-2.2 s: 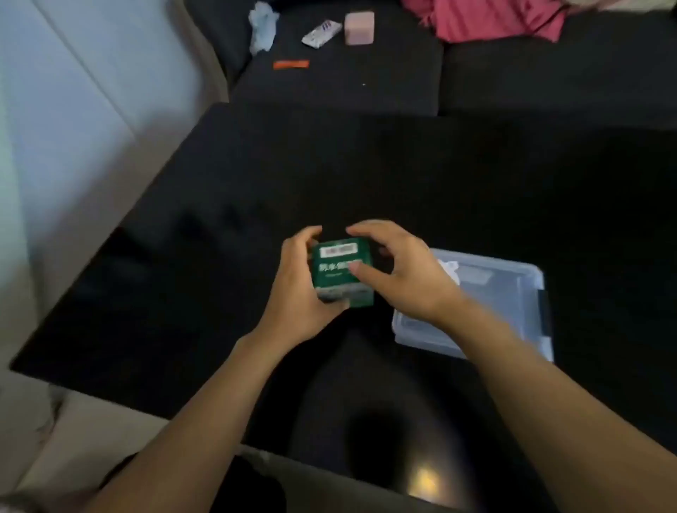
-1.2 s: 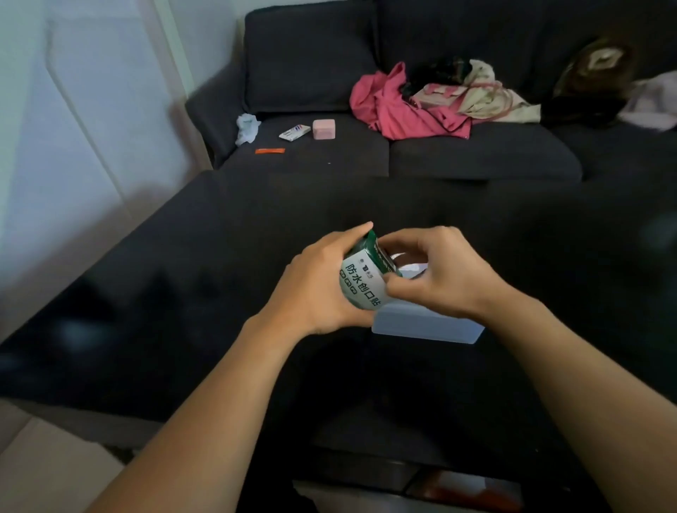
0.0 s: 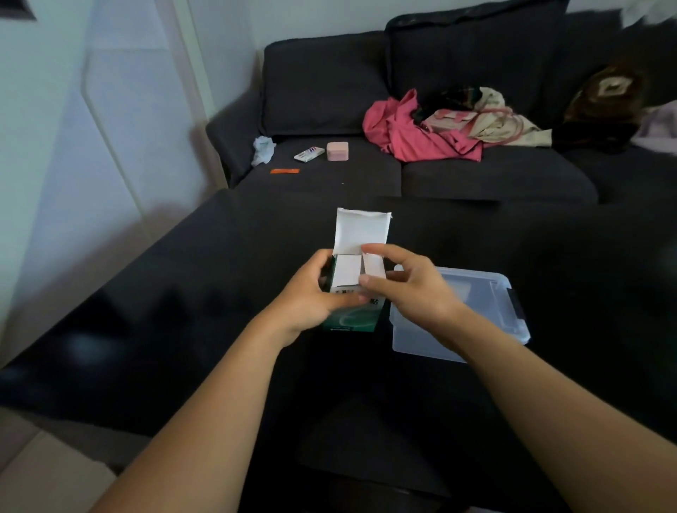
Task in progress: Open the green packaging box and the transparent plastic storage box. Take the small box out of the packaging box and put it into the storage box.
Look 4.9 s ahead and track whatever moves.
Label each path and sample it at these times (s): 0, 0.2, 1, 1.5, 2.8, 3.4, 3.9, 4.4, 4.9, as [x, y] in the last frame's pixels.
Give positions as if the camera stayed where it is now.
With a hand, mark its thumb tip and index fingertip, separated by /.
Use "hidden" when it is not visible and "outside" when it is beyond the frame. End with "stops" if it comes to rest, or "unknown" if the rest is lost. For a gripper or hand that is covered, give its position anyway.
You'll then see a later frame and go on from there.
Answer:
green and white cardboard bandage box: [355, 293] [351, 301] [338, 302] [336, 300] [336, 300] [336, 300] [336, 300] [330, 303] [343, 305]
transparent plastic storage box: [450, 327] [450, 327] [450, 327] [447, 322] [434, 315] [444, 316] stops
transparent plastic lid with white sticker: [465, 300] [465, 300] [465, 300] [455, 297] [506, 239] [536, 324] [529, 338] stops
left hand: [371, 300]/[355, 258] [366, 289]/[350, 266] [303, 263]/[285, 248] [419, 287]/[391, 314] [369, 294]/[365, 317] [391, 283]/[369, 291] [280, 243]/[268, 249] [304, 274]/[312, 271] [318, 273]/[327, 272]
right hand: [362, 276]/[362, 249] [362, 280]/[364, 253] [391, 257]/[391, 244] [498, 294]/[508, 317] [479, 254]/[507, 226] [502, 301]/[547, 280] [343, 285]/[334, 278] [333, 277]/[330, 276] [350, 272]/[343, 279]

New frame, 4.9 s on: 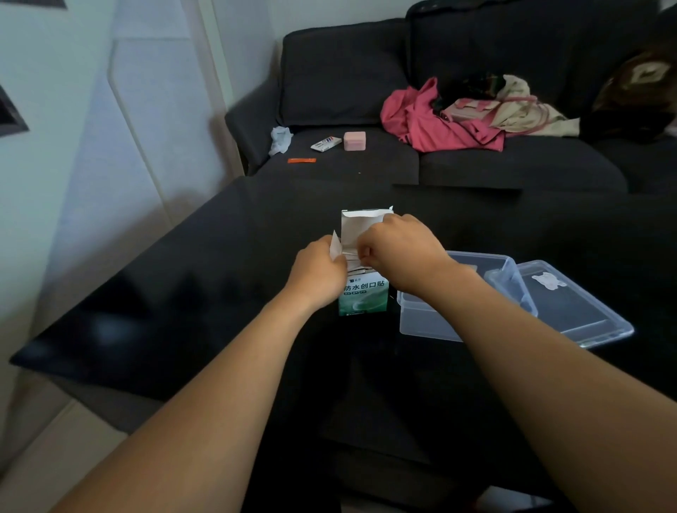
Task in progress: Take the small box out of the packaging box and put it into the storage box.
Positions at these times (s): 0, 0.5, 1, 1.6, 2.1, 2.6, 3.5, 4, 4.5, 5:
green and white cardboard bandage box: [363, 282] [362, 285] [363, 287] [363, 289] [364, 285] [358, 255] stops
small stack of wrapped bandages: hidden hidden hidden [354, 268] [362, 252] [407, 230] [431, 248] [427, 243] [424, 247] [418, 243]
left hand: [338, 252]/[346, 252] [345, 261]/[347, 251] [347, 257]/[348, 252] [343, 260]/[343, 251] [333, 213]/[343, 253] [396, 229]/[412, 233] [410, 212]/[450, 246] [412, 226]/[441, 245] [401, 216]/[436, 247] [395, 217]/[429, 243]
right hand: [370, 251]/[363, 258] [367, 256]/[360, 263] [364, 268]/[362, 268] [366, 265]/[366, 270] [363, 236]/[362, 239] [421, 214]/[416, 213] [424, 212]/[414, 195] [428, 205]/[413, 209] [419, 234]/[416, 225] [424, 227]/[417, 221]

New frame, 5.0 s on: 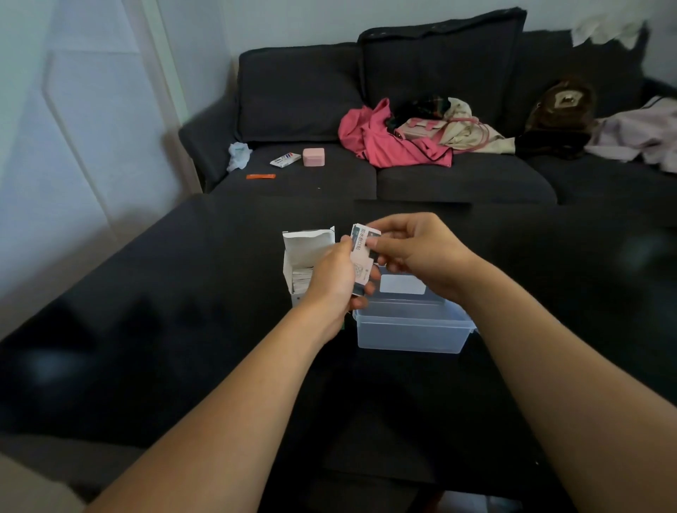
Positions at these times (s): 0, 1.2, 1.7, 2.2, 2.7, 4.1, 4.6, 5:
green and white cardboard bandage box: [303, 275] [303, 275] [303, 275] [303, 275] [317, 305] [311, 313] stops
small stack of wrapped bandages: [363, 260] [376, 323] [377, 326] [375, 332] stops
small stack of wrapped bandages: hidden hidden hidden hidden hidden [328, 256] [320, 233] [346, 254]
left hand: [345, 235]/[377, 259] [360, 299]/[366, 301] [358, 292]/[365, 298] [305, 271]/[289, 251] [300, 281]/[291, 248] [320, 250]/[321, 252] [309, 227]/[322, 234] [335, 225]/[377, 257]
right hand: [371, 244]/[365, 238] [377, 318]/[386, 302] [389, 317]/[394, 305] [304, 264]/[296, 262] [332, 275]/[325, 284] [335, 228]/[335, 226] [349, 210]/[349, 200] [347, 215]/[344, 207]

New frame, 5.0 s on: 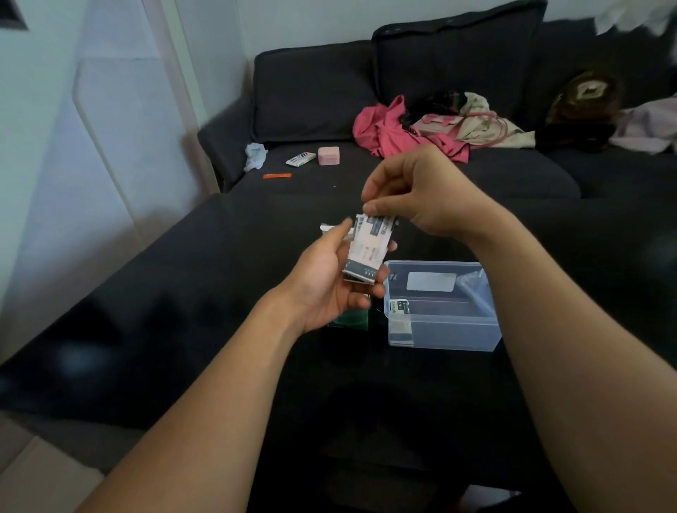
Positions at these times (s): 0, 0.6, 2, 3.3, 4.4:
green and white cardboard bandage box: [348, 313] [348, 313] [348, 313] [348, 313] [346, 298]
small stack of wrapped bandages: [368, 249] [375, 254] [418, 254] [401, 312] [402, 316]
left hand: [358, 220]/[399, 250] [392, 258]/[398, 260] [396, 245]/[399, 269] [401, 315]/[399, 300] [323, 271]/[326, 267]
right hand: [369, 210]/[367, 201] [362, 218]/[360, 234] [415, 254]/[413, 257] [412, 337]/[400, 313] [352, 275]/[348, 278]

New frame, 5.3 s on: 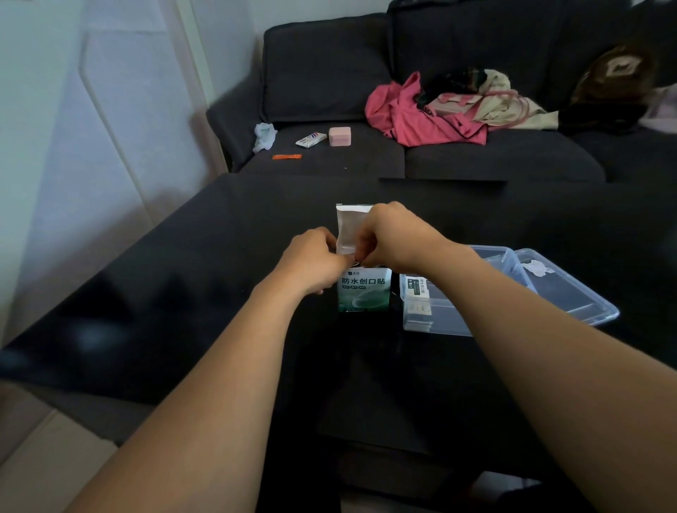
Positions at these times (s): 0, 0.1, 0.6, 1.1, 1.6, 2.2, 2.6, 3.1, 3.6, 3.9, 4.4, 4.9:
green and white cardboard bandage box: [364, 279] [363, 279] [364, 279] [365, 279] [366, 279] [369, 277] [389, 285] stops
small stack of wrapped bandages: hidden hidden [359, 258] [371, 247] [368, 248] [371, 242] [391, 210] [389, 218] [399, 230] [393, 234] [404, 221] [398, 230]
left hand: [358, 251]/[342, 250] [357, 249]/[342, 251] [344, 236]/[339, 252] [376, 246]/[347, 228] [358, 257]/[354, 249] [357, 254]/[348, 252] [381, 232]/[357, 214] [376, 205]/[396, 214] [419, 239]/[418, 239] [420, 242]/[413, 240] [421, 221]/[413, 218] [414, 203]/[428, 227]
right hand: [364, 261]/[362, 261] [362, 260]/[365, 261] [366, 255]/[363, 253] [372, 232]/[369, 230] [373, 231]/[373, 232] [373, 227]/[368, 231] [403, 183]/[398, 183] [404, 202]/[394, 169] [400, 207]/[387, 179] [375, 211]/[362, 211] [421, 224]/[412, 219] [419, 199]/[406, 172]

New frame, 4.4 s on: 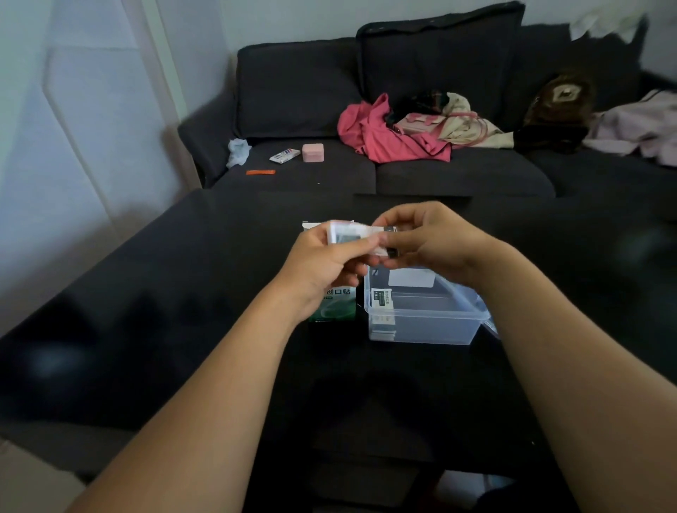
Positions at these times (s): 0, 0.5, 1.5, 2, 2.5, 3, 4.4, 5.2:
small stack of wrapped bandages: [361, 239] [355, 247] [368, 251] [379, 246] [414, 302] [403, 313] stops
left hand: [378, 238]/[372, 235] [371, 221]/[385, 243] [350, 219]/[388, 256] [355, 214]/[388, 249] [378, 294]/[380, 296] [383, 297]/[379, 298] [315, 267]/[311, 266] [314, 265]/[313, 272]
right hand: [379, 240]/[372, 236] [374, 219]/[363, 194] [369, 239]/[369, 251] [380, 247]/[371, 251] [415, 302]/[421, 303] [409, 313]/[417, 306] [327, 280]/[322, 274] [333, 276]/[328, 278]

